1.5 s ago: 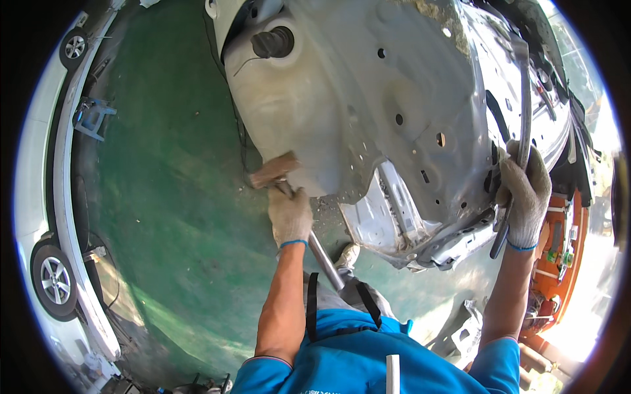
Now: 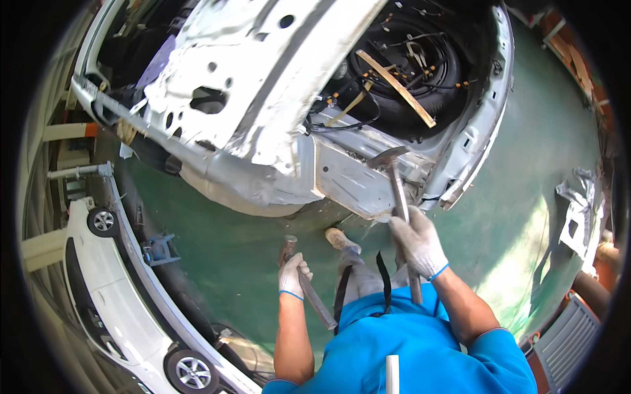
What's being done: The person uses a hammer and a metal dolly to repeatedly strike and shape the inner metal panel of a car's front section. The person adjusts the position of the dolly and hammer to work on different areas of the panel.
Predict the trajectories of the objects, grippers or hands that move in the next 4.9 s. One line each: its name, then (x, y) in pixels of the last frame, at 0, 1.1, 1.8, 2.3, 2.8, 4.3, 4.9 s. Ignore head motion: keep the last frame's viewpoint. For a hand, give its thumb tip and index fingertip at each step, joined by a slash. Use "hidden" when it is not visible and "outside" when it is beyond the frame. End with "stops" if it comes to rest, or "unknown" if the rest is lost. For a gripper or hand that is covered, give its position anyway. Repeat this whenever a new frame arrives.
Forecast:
heavy block-head hammer with pipe handle: (305, 284) (298, 259) (293, 270) (284, 271) stops
slim cross-peen body hammer: (402, 209) (335, 183) (326, 203) (320, 201) (303, 183) (282, 180) (277, 182)
left hand: (299, 253)/(299, 257) (299, 223)/(300, 227) (289, 237)/(286, 237) (280, 236)/(277, 235) stops
right hand: (393, 219)/(395, 223) (338, 199)/(341, 178) (335, 218)/(327, 194) (325, 210)/(320, 187) (307, 206)/(307, 185) (286, 203)/(286, 177) (280, 200)/(280, 176)

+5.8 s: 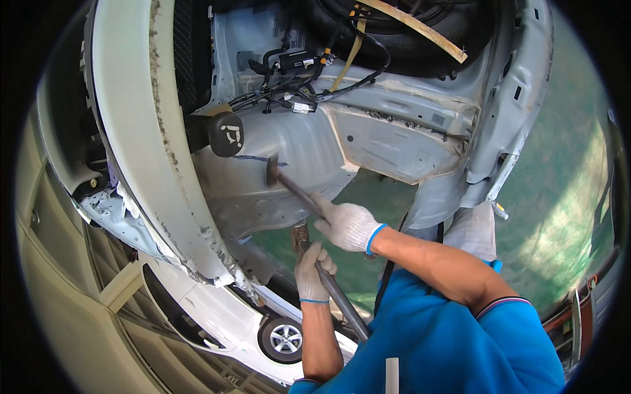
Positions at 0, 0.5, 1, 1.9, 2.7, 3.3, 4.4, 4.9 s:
heavy block-head hammer with pipe handle: (326, 280) (327, 278) (331, 274) (336, 263) (360, 252) (371, 223) (361, 239) (354, 249)
slim cross-peen body hammer: (311, 202) (310, 199) (320, 200) (339, 206) (426, 156) (374, 187) (370, 200) (374, 173)
left hand: (314, 244)/(319, 243) (317, 243)/(319, 243) (322, 239)/(324, 241) (329, 228)/(331, 231) (361, 222)/(362, 225) (358, 195)/(360, 202) (350, 208)/(352, 213) (347, 216)/(352, 218)
right hand: (325, 227)/(322, 196) (324, 225)/(321, 196) (333, 224)/(333, 194) (338, 227)/(348, 210) (412, 164)/(419, 162) (375, 203)/(377, 189) (370, 211)/(377, 186) (375, 190)/(380, 172)

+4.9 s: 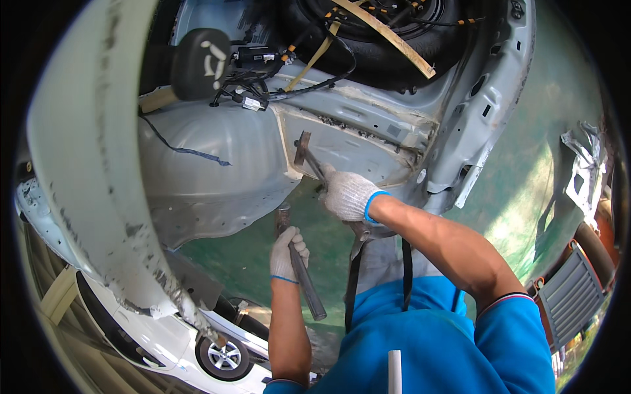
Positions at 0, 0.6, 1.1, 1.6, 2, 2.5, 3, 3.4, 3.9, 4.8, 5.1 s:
heavy block-head hammer with pipe handle: (298, 262) (307, 241) (301, 243) (298, 243) (295, 249) (299, 244) (297, 244) (299, 253) stops
slim cross-peen body hammer: (324, 180) (317, 168) (320, 187) (319, 190) (319, 188) (317, 204) (313, 190) (318, 194) (313, 191) (315, 188) (316, 184)
left hand: (290, 225)/(295, 228) (302, 207)/(305, 211) (297, 209)/(299, 212) (293, 209)/(299, 212) (292, 212)/(296, 216) (297, 209)/(299, 213) (294, 208)/(296, 213) (293, 216)/(299, 219) stops
right hand: (325, 198)/(330, 180) (321, 194)/(321, 166) (323, 202)/(325, 174) (321, 207)/(320, 176) (322, 204)/(323, 186) (317, 215)/(323, 191) (316, 220)/(319, 193) (320, 211)/(323, 183) (316, 219)/(320, 183) (323, 210)/(325, 185) (321, 206)/(325, 180)

